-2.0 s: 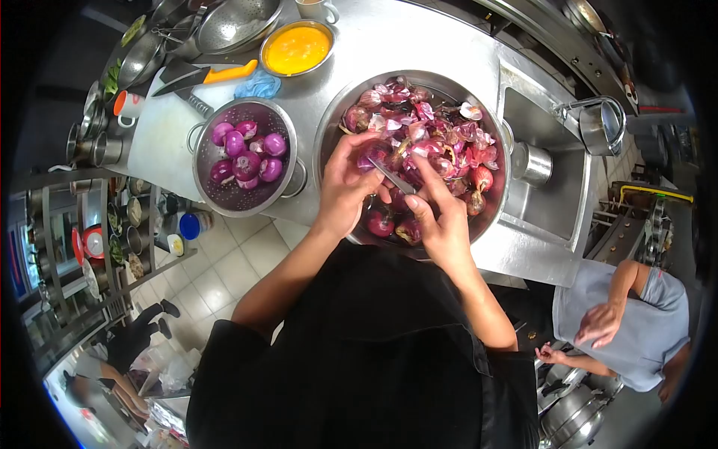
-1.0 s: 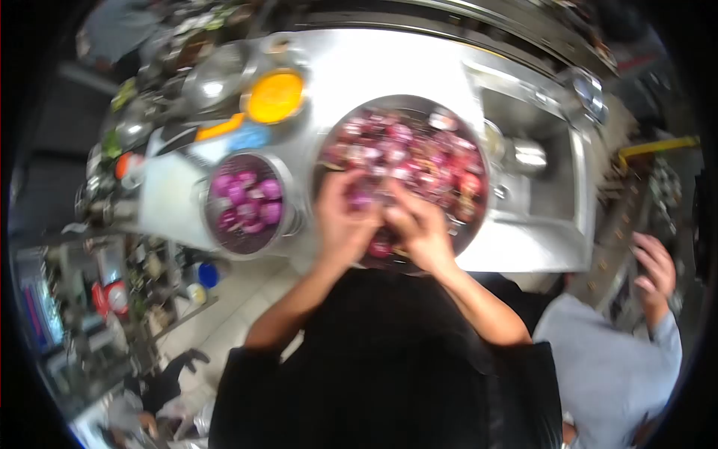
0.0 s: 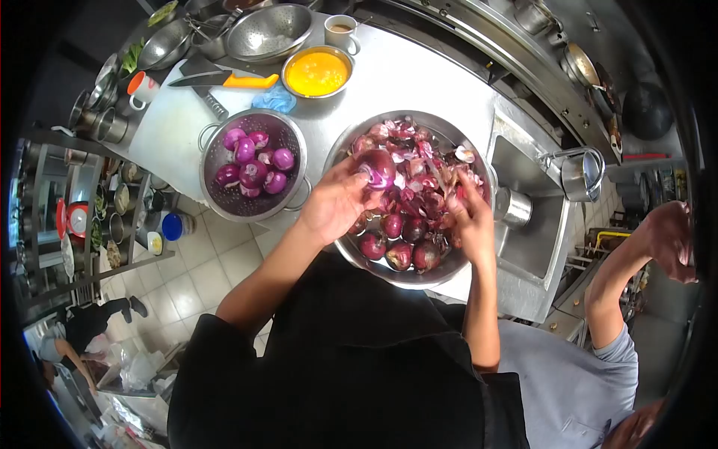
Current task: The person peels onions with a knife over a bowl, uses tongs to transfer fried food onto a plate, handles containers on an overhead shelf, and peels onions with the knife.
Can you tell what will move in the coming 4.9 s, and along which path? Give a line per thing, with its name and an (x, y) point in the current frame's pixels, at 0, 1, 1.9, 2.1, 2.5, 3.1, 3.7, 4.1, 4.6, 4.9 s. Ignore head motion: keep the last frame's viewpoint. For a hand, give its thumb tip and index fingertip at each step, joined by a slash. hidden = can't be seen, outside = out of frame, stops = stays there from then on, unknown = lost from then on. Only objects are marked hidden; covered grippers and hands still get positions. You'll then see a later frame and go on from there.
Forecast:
small paring knife: (441, 183) (423, 199) (444, 200) (413, 211) (405, 208) (419, 213) (439, 236) (441, 237) (412, 209) (398, 213)
red onion: (375, 169) (389, 196) (376, 184) (379, 185) (380, 192) (259, 150) (271, 139) stops
red onion: hidden hidden hidden hidden hidden hidden hidden (368, 215) (382, 194) (383, 207)
left hand: (365, 178)/(376, 154) (369, 187)/(404, 186) (361, 179)/(369, 164) (375, 187)/(372, 169) (386, 209)/(363, 176) (271, 157)/(256, 133) (358, 229)/(369, 214) (358, 224)/(366, 206) (377, 187)/(382, 171) (380, 196)/(382, 178)
right hand: (457, 199)/(461, 179) (428, 215)/(428, 189) (454, 214)/(464, 185) (425, 228)/(435, 193) (416, 225)/(416, 190) (433, 223)/(437, 189) (449, 258)/(450, 229) (452, 250)/(446, 230) (418, 234)/(419, 207) (404, 230)/(407, 203)

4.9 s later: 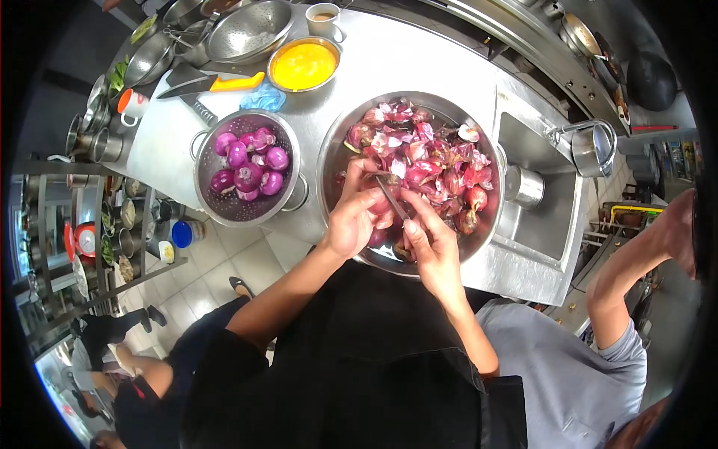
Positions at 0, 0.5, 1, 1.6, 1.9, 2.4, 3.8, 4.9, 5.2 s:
small paring knife: (397, 207) (405, 217) (435, 191) (450, 185) (403, 197) (451, 184) (412, 218) (402, 178) (419, 170)
red onion: (379, 202) (383, 206) (406, 195) (386, 190) (376, 187) (377, 183) (373, 186) (378, 176) (390, 176)
left hand: (374, 191)/(376, 170) (396, 221)/(375, 182) (412, 207)/(399, 172) (380, 197)/(393, 167) (387, 199)/(389, 166) (376, 197)/(382, 157) (356, 169)/(375, 160) (385, 174)/(383, 158) (401, 187)/(383, 155)
right hand: (405, 225)/(407, 194) (410, 230)/(404, 201) (439, 208)/(427, 190) (459, 196)/(452, 173) (413, 215)/(423, 174) (453, 189)/(455, 162) (416, 235)/(430, 195) (401, 206)/(401, 172) (420, 197)/(415, 174)

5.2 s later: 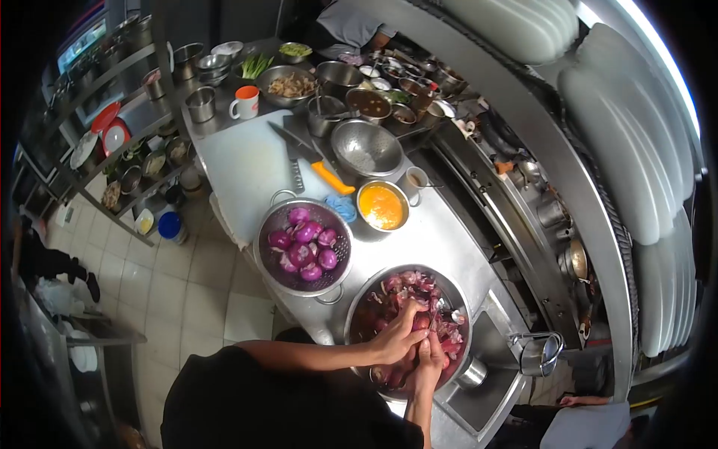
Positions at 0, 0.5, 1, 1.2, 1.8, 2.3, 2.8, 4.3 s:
small paring knife: (432, 326) (433, 319) (433, 336) (443, 348) (428, 333) (443, 327) (460, 330) (423, 339)
left hand: (424, 330)/(422, 308) (425, 325)/(428, 300) (415, 306)/(429, 302) (413, 307)/(431, 307) (422, 327)/(434, 306) (420, 338)/(431, 305) (427, 336)/(437, 306) (420, 338)/(428, 315)
right hand: (425, 341)/(427, 327) (432, 332)/(421, 331) (437, 339)/(430, 330) (448, 349)/(442, 340) (429, 347)/(439, 327) (442, 339)/(445, 323) (460, 338)/(463, 320) (424, 354)/(431, 331)

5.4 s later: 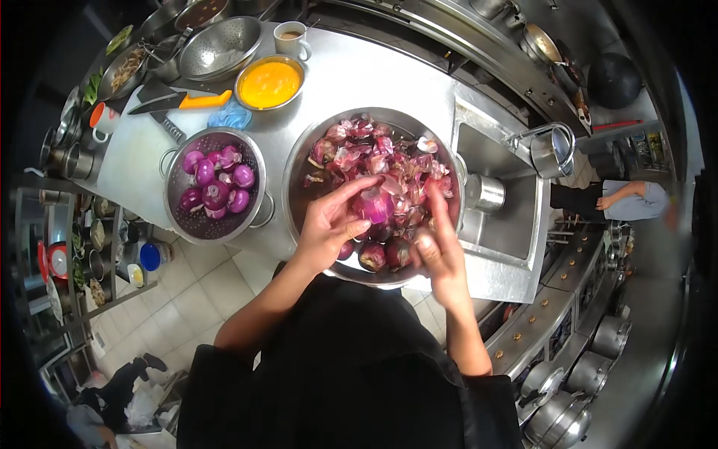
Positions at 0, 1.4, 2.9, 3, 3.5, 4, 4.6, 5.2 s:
small paring knife: (431, 222) (385, 224) (384, 217) (387, 208) (373, 216) (408, 209) (413, 225) (407, 230)
red onion: (375, 205) (361, 225) (352, 207) (356, 204) (346, 205) (363, 209) (352, 209) (345, 210)
left hand: (374, 225)/(374, 179) (356, 249)/(366, 197) (367, 232)/(347, 163) (369, 237)/(345, 161) (363, 233)/(337, 159) (368, 238)/(346, 161) (353, 233)/(350, 170) (338, 224)/(350, 185)
right hand: (420, 235)/(434, 192) (395, 248)/(383, 219) (393, 238)/(389, 199) (399, 230)/(389, 201) (387, 238)/(378, 205) (410, 226)/(405, 193) (426, 241)/(413, 199) (412, 251)/(411, 208)

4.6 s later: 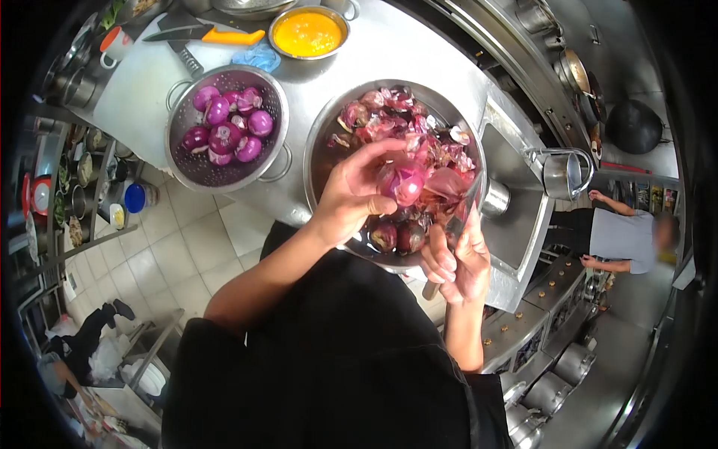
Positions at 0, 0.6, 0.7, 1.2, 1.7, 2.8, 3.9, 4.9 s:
small paring knife: (460, 216) (451, 218) (447, 216) (443, 192) (415, 190) (446, 199) (457, 202) (412, 198)
red onion: (401, 183) (391, 182) (384, 183) (389, 188) (392, 184) (404, 176) (383, 168) (384, 164)
left hand: (400, 210)/(403, 140) (386, 196)/(398, 156) (382, 197)/(392, 155) (408, 229)/(384, 159) (412, 216)/(383, 150) (394, 185)/(400, 150) (405, 205)/(379, 139) (411, 200)/(378, 139)
right hand: (470, 235)/(465, 188) (454, 242)/(458, 196) (438, 235)/(453, 194) (440, 216)/(452, 180) (428, 216)/(425, 184) (442, 212)/(450, 178) (452, 212)/(462, 178) (431, 217)/(432, 174)

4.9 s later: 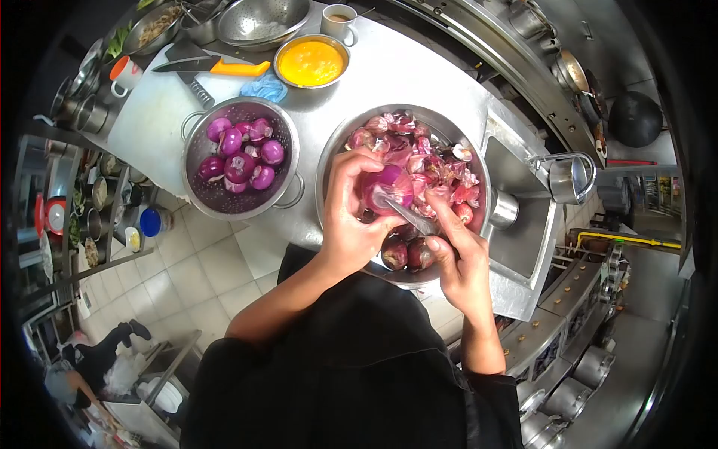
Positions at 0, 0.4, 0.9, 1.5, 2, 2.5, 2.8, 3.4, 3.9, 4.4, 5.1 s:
small paring knife: (415, 219) (418, 211) (448, 194) (442, 203) (453, 243) (470, 243) (457, 236) (464, 284) (445, 283) (471, 234) (237, 151)
red onion: (387, 190) (388, 190) (399, 196) (408, 198) (429, 221) (409, 244) (392, 277) (445, 271) (437, 283) (244, 186) hidden
left hand: (414, 221)/(381, 168) (411, 217)/(388, 167) (416, 226)/(397, 170) (413, 229)/(409, 175) (436, 239)/(438, 196) (388, 232)/(413, 219) (384, 268)/(402, 250) (425, 260)/(458, 258) (422, 276)/(448, 267) (267, 196)/(240, 161) (155, 275)/(161, 267)
right hand: (433, 235)/(431, 196) (433, 232)/(431, 190) (450, 209)/(450, 179) (443, 218)/(437, 184) (460, 255)/(452, 221) (463, 250)/(489, 214) (458, 252)/(471, 217) (463, 291)/(483, 268) (450, 297)/(460, 275) (471, 263)/(481, 224) (251, 174)/(245, 143)

